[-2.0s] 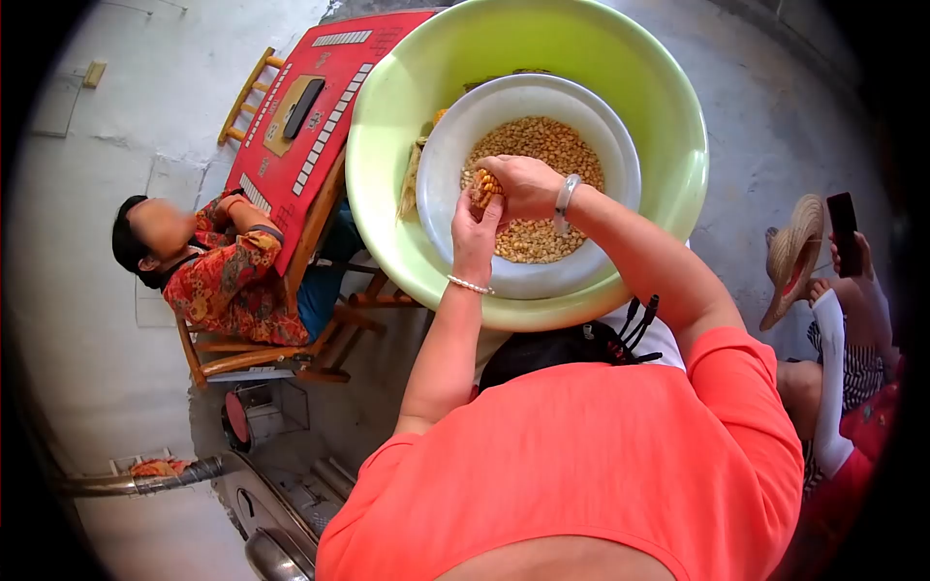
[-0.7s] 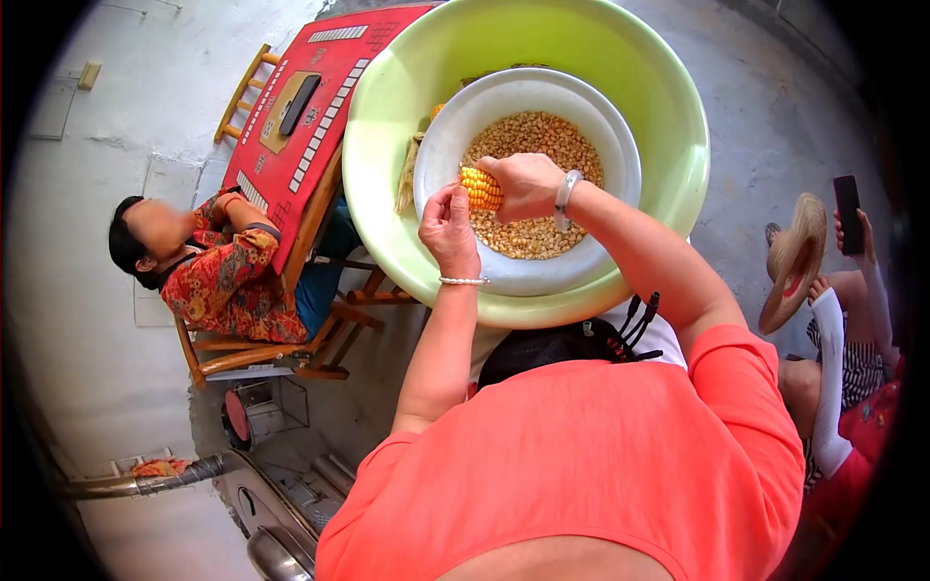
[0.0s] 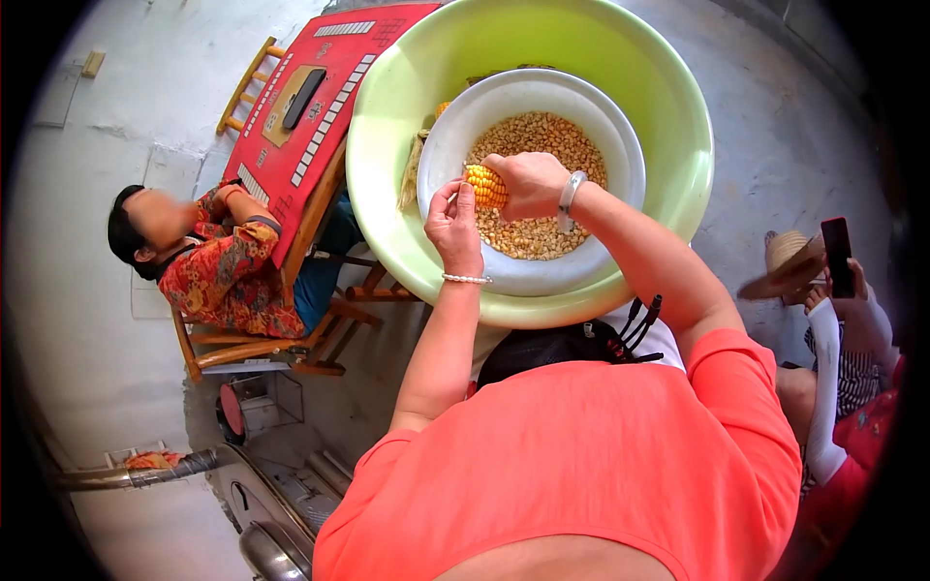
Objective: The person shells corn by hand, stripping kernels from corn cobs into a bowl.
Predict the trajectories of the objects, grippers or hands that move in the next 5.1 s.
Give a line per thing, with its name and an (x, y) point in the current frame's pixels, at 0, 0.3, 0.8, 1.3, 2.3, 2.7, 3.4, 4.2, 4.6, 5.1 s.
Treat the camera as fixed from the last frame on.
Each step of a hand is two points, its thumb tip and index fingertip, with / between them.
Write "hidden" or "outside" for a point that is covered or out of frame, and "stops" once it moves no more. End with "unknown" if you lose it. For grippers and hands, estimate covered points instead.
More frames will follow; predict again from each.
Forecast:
left hand: (460, 186)/(464, 183) (457, 191)/(460, 185) (463, 185)/(465, 184) (458, 187)/(463, 187) (473, 187)/(454, 170) (476, 187)/(470, 175) (463, 188)/(464, 185) (491, 199)/(470, 173) (486, 190)/(467, 177) (480, 189)/(474, 185)
right hand: (509, 210)/(498, 179) (513, 214)/(499, 183) (516, 211)/(500, 180) (513, 215)/(497, 184) (484, 220)/(487, 167) (505, 204)/(500, 172) (508, 211)/(497, 180) (490, 210)/(483, 167) (509, 201)/(496, 173) (508, 203)/(490, 171)

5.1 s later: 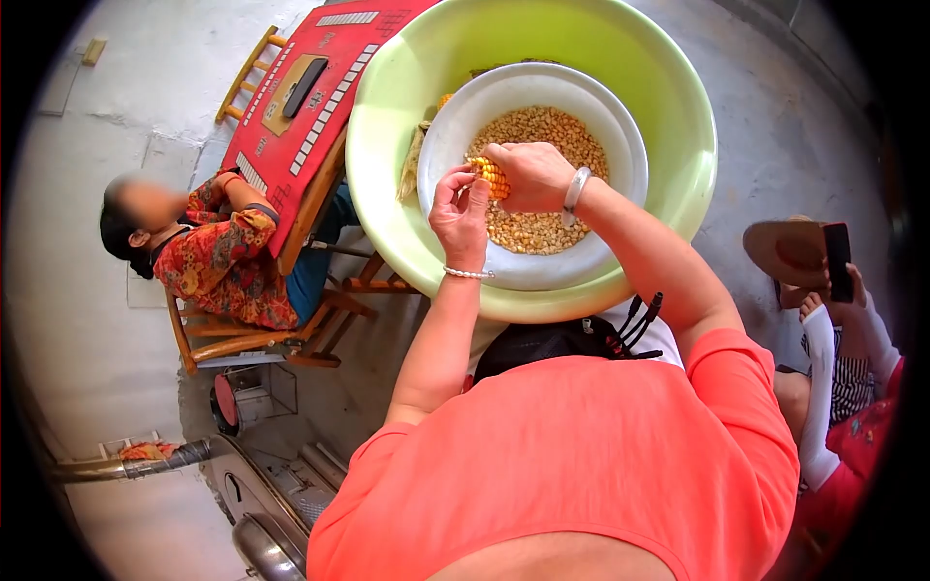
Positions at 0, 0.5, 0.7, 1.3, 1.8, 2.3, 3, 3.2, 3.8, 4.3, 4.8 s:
left hand: (482, 180)/(475, 177) (465, 177)/(470, 175) (468, 176)/(471, 178) (471, 176)/(473, 180) (491, 177)/(478, 166) (488, 195)/(459, 163) (480, 190)/(471, 184) (478, 188)/(469, 184) (453, 182)/(459, 184) (470, 182)/(467, 182) (462, 177)/(465, 179)
right hand: (510, 196)/(492, 163) (510, 201)/(498, 165) (512, 198)/(504, 170) (515, 198)/(503, 168) (493, 205)/(489, 155) (499, 214)/(470, 152) (508, 202)/(491, 163) (508, 205)/(492, 166) (508, 217)/(502, 183) (509, 209)/(498, 176) (512, 208)/(498, 171)

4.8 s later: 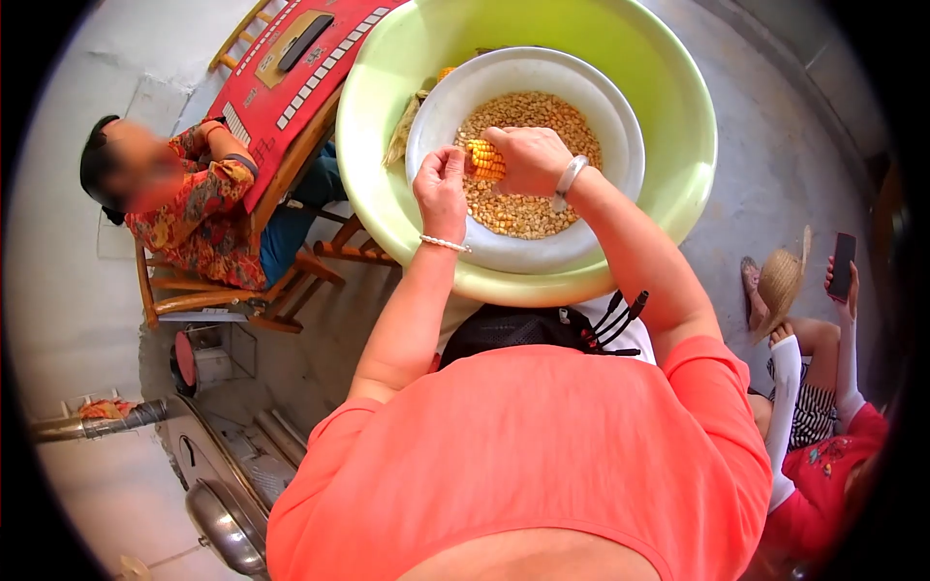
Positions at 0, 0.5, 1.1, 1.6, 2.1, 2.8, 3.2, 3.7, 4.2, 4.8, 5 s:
yellow corn cob: (485, 160) (486, 145) (483, 152) (489, 141) (485, 161) (482, 183) (484, 164) (507, 116) (510, 108) (525, 89) (536, 94)
left hand: (457, 149)/(459, 151) (461, 147)/(463, 140) (473, 151)/(462, 147) (470, 151)/(459, 142) (467, 162)/(458, 162) (456, 173)/(453, 177) (444, 165)/(446, 168) (497, 213)/(484, 205) (549, 235)/(569, 209) (577, 199)/(591, 188) (582, 193)/(595, 190)
right hand: (503, 187)/(494, 148) (483, 181)/(485, 124) (474, 189)/(474, 133) (479, 172)/(473, 130) (485, 196)/(475, 154) (488, 214)/(477, 174) (482, 193)/(481, 150) (488, 136)/(502, 98) (487, 122)/(501, 85) (500, 98)/(520, 61) (509, 92)/(529, 63)

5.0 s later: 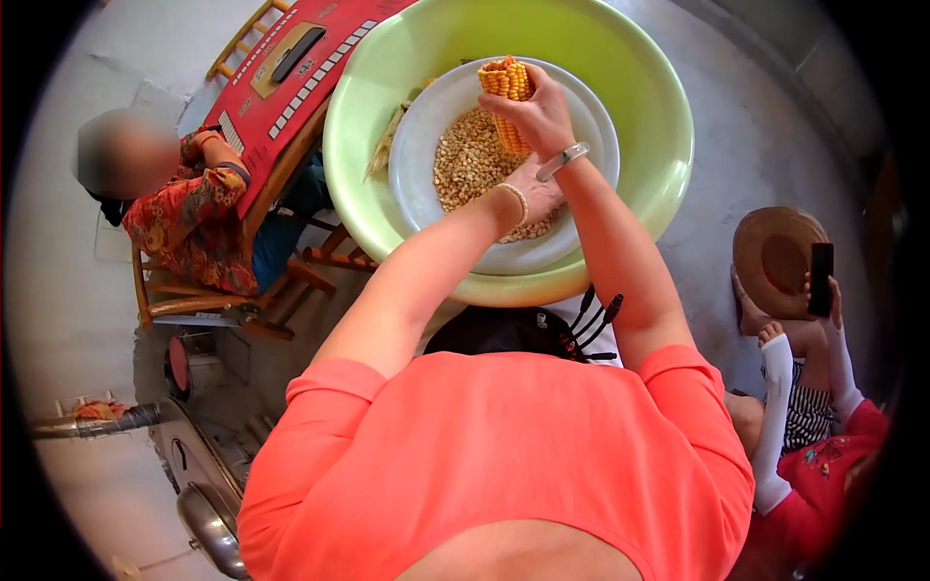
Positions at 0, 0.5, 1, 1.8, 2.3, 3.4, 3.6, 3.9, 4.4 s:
yellow corn cob: (507, 100) (511, 101) (513, 106) (599, 205) (604, 198) (568, 160) stops
left hand: (557, 197)/(571, 194) (463, 204)/(459, 191) (491, 207)/(484, 173) (494, 231)/(514, 210) (469, 192)/(472, 174) (512, 212)/(523, 169) (517, 220)/(524, 183) (509, 216)/(517, 182) (506, 217)/(509, 177)
right hand: (480, 99)/(502, 71) (485, 94)/(506, 73) (488, 95)/(503, 79) (587, 186)/(585, 158) (594, 182)/(593, 154) (565, 126)/(555, 132) (567, 124)/(556, 131) (562, 125)/(552, 131) (558, 128)/(550, 136)

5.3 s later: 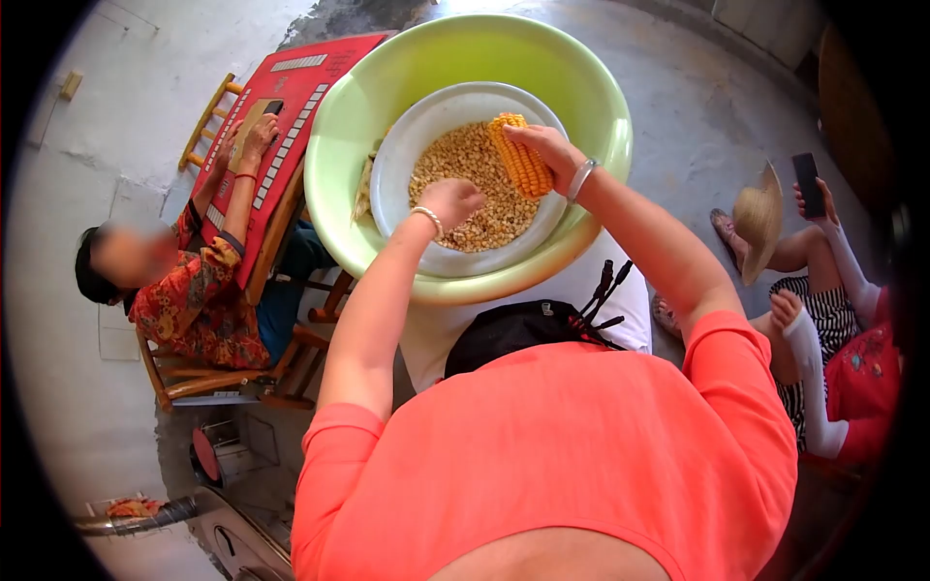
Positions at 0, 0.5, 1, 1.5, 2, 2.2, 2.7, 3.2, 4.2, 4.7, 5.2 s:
yellow corn cob: (520, 154) (456, 146) (468, 129) (441, 171) (429, 171) (431, 173) (431, 179) (460, 117) (469, 119) (466, 123) (463, 126)
left hand: (475, 201)/(470, 190) (456, 214)/(451, 188) (477, 201)/(473, 191) (392, 177)/(392, 178) (415, 179)/(405, 175) (418, 180)/(406, 179) (409, 180)/(406, 184) (430, 176)/(433, 180) (464, 220)/(461, 217) stops
right hand: (505, 126)/(502, 138) (440, 118)/(437, 131) (450, 116)/(453, 114) (428, 188)/(418, 162) (434, 198)/(420, 166) (435, 200)/(420, 166) (438, 204)/(424, 171) (441, 115)/(445, 104) (447, 110)/(451, 104) (444, 114)/(451, 109) (441, 119)/(448, 114)

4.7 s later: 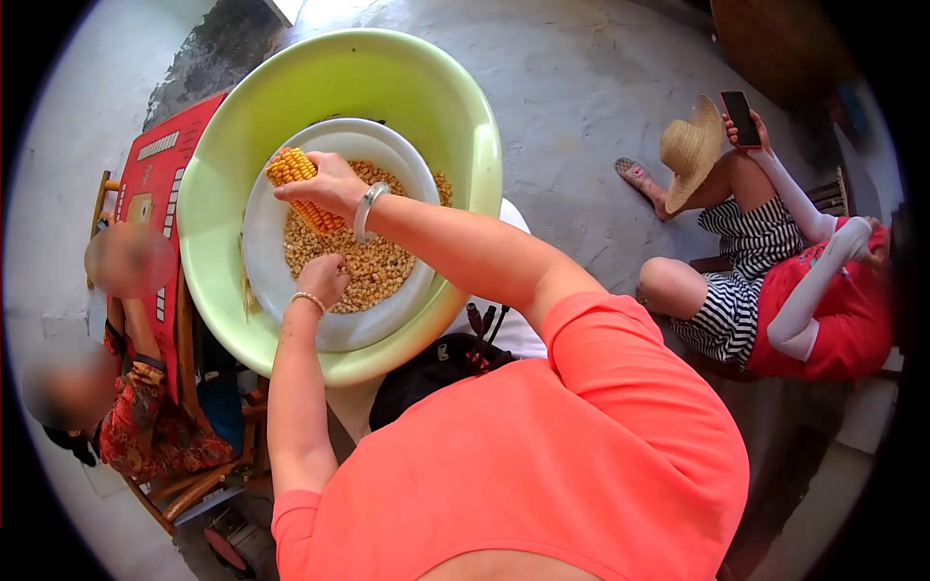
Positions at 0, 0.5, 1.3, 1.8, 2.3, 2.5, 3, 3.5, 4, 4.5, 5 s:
yellow corn cob: (304, 190) (303, 194) (302, 196) (303, 196) (303, 197) (304, 197) (304, 199) (304, 197) (298, 210) (290, 234) (295, 257)
left hand: (344, 275)/(340, 271) (345, 276)/(341, 272) (346, 278)/(343, 273) (345, 277)/(343, 272) (345, 277)/(342, 271) (344, 277)/(342, 271) (345, 278)/(341, 271) (343, 270)/(342, 267) (334, 272)/(332, 269) (302, 269)/(299, 271) (291, 271)/(277, 270)
right hand: (276, 193)/(286, 178) (276, 199)/(285, 183) (277, 202)/(285, 186) (276, 201)/(284, 185) (277, 203)/(285, 186) (277, 203)/(284, 187) (277, 205)/(285, 188) (278, 202)/(286, 185) (275, 219)/(282, 209) (282, 261)/(273, 230) (319, 279)/(295, 257)

